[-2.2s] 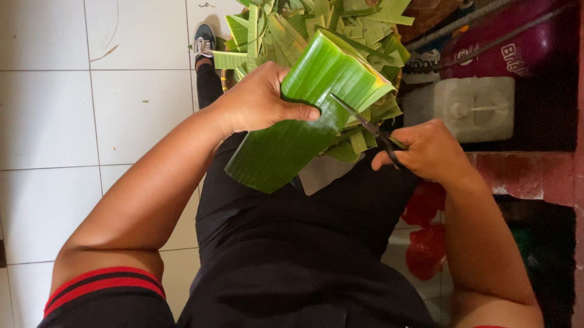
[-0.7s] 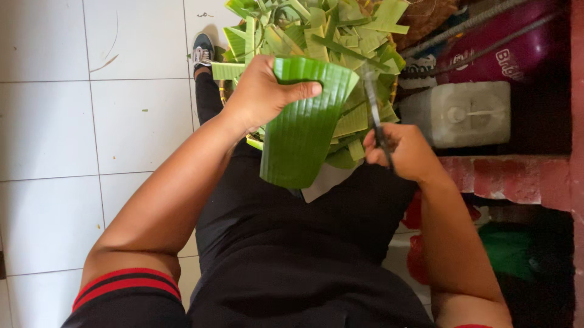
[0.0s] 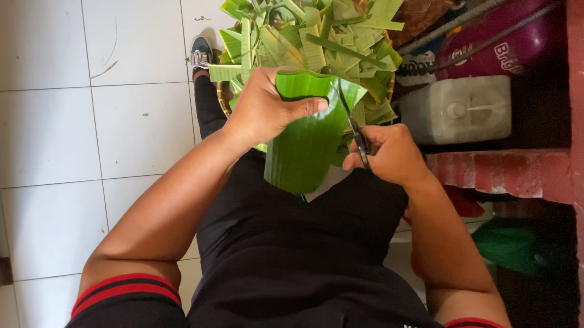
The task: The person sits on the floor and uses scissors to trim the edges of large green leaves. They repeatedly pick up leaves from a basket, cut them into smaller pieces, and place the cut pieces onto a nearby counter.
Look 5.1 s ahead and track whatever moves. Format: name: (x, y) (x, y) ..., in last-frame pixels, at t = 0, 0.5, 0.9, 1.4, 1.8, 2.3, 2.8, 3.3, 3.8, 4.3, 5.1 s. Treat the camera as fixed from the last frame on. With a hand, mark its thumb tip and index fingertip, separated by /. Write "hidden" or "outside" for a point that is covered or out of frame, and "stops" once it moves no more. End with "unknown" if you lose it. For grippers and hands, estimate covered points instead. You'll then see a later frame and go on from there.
black-handled scissors: (353, 125) (351, 122) (380, 87) (408, 116) (368, 127) (352, 133) (345, 123) (378, 128) (575, 147) outside hidden
stack of banana leaf sheets: (308, 130) (306, 135) (330, 120) (335, 129) (306, 130) (299, 134) (296, 143) (294, 110) (455, 87) hidden hidden
left hand: (323, 105)/(320, 97) (326, 112)/(325, 101) (340, 175)/(351, 169) (317, 97)/(317, 66) (313, 99)/(310, 92) (314, 111)/(312, 100) (312, 123)/(311, 108) (217, 68)/(277, 40) (243, 64)/(283, 48) (230, 76)/(260, 66) (234, 73)/(260, 64)
right hand: (346, 161)/(358, 154) (356, 149)/(351, 153) (369, 114)/(351, 120) (347, 140)/(351, 122) (354, 169)/(361, 144) (345, 163)/(373, 161) (352, 148)/(349, 151) (360, 153)/(337, 131) (501, 141)/(510, 132) outside outside

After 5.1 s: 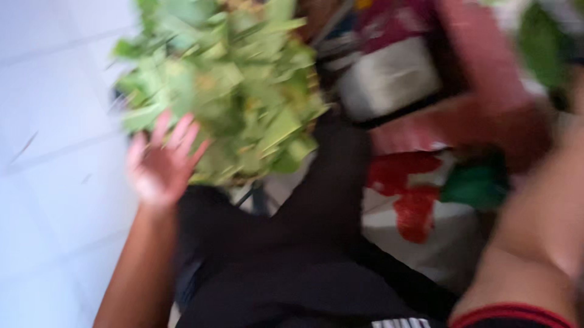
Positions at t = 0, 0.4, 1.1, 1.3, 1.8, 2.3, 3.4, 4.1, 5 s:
black-handled scissors: hidden hidden (279, 115) (280, 113) (282, 109) (311, 105) (308, 117) (339, 117) (316, 116)
stack of banana leaf sheets with a yellowed edge: hidden hidden (198, 123) (209, 111) (201, 105) (203, 80) (242, 110) (224, 99) (217, 112)
left hand: (139, 137)/(166, 117) (193, 152)/(178, 139) (224, 142)/(215, 127) (219, 126)/(201, 119) (184, 107)/(186, 107) (125, 89)/(137, 74) (237, 153)/(227, 135) (210, 136)/(215, 125) (202, 132)/(207, 122)
right hand: (535, 78)/(544, 67) (416, 111)/(428, 100) (278, 133)/(282, 126) (276, 133)/(279, 126) (273, 127)/(281, 123) (296, 114)/(292, 116) (279, 134)/(285, 121) (288, 127)/(291, 104) (278, 144)/(280, 112)

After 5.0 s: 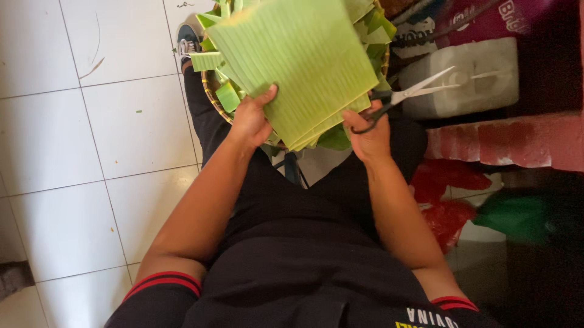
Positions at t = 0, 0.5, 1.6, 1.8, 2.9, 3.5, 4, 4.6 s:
black-handled scissors: (397, 97) (393, 107) (347, 107) (359, 112) (340, 113) (409, 61) (398, 83) (365, 128)
stack of banana leaf sheets with a yellowed edge: (294, 68) (305, 73) (283, 91) (281, 89) (260, 69) (327, 89) (298, 122) (289, 137)
left hand: (273, 86)/(277, 77) (275, 92)/(288, 85) (278, 112)/(276, 103) (274, 107)/(275, 98) (270, 75)/(268, 66) (326, 121)/(331, 96) (310, 111)/(314, 89) (310, 125)/(310, 110)
right hand: (348, 116)/(357, 84) (344, 114)/(353, 116) (327, 117)/(333, 111) (344, 112)/(345, 105) (315, 126)/(326, 109) (364, 94)/(375, 69) (379, 126)/(392, 89) (369, 162)/(398, 144)

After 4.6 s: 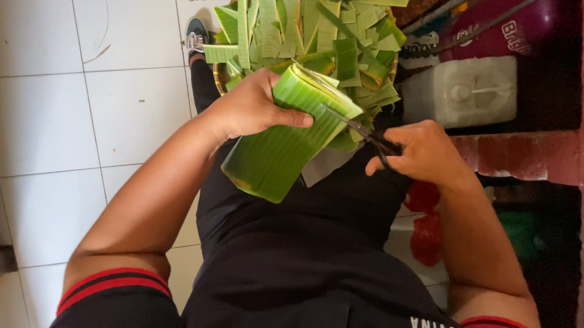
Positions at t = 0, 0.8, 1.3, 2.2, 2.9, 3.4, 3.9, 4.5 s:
black-handled scissors: (365, 133) (361, 141) (360, 152) (391, 86) (396, 115) (360, 152) (361, 133) (361, 115)
stack of banana leaf sheets with a yellowed edge: (287, 135) (288, 147) (289, 162) (340, 89) (323, 108) (320, 100) (324, 106) (324, 107)
left hand: (310, 124)/(312, 109) (314, 123)/(317, 117) (312, 141)/(295, 136) (325, 162)/(343, 157) (325, 85)/(321, 66) (327, 77)/(323, 62) (332, 92)/(333, 84) (330, 94)/(330, 80)
right hand: (367, 168)/(397, 152) (357, 164)/(388, 158) (361, 153)/(372, 142) (379, 115)/(351, 110) (348, 147)/(358, 144) (350, 177)/(360, 165) (340, 162)/(350, 157) (338, 145)/(350, 148)

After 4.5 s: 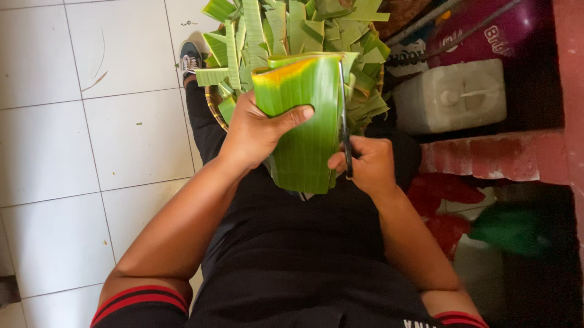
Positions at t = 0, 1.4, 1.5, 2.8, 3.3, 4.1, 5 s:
black-handled scissors: (345, 126) (347, 152) (344, 150) (350, 137) (344, 141) (418, 112) (358, 153)
stack of banana leaf sheets with a yellowed edge: (306, 123) (281, 164) (281, 164) (291, 129) (300, 147) (338, 149) (309, 142)
left hand: (310, 111)/(309, 97) (306, 152)/(296, 139) (305, 152)/(293, 141) (301, 103)/(286, 114) (317, 119)/(315, 109) (335, 193)/(365, 200) (320, 129)/(319, 111)
right hand: (326, 156)/(338, 158) (353, 186)/(383, 166) (349, 186)/(380, 164) (342, 175)/(352, 156) (334, 171)/(354, 162) (366, 147)/(364, 118) (352, 197)/(363, 174)

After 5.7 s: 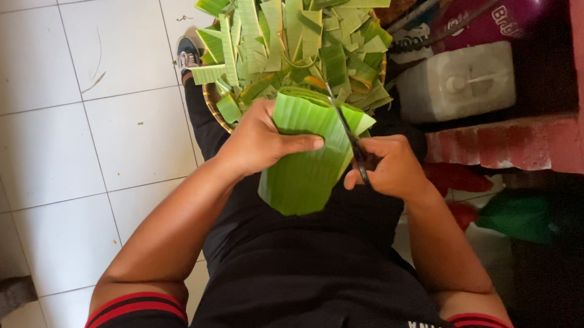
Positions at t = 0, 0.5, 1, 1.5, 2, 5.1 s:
black-handled scissors: (351, 138) (369, 127) (347, 151) (384, 106) (397, 130) hidden
stack of banana leaf sheets with a yellowed edge: (308, 151) (294, 120) (296, 119) (301, 130) (317, 108) hidden
left hand: (318, 141)/(319, 125) (297, 99)/(289, 84) (299, 101)/(293, 86) (277, 100)/(294, 81) (219, 71)/(257, 53) unknown
right hand: (341, 181)/(355, 161) (357, 176)/(350, 154) (334, 184)/(347, 170) (368, 147)/(361, 152) (358, 148)/(348, 124) outside

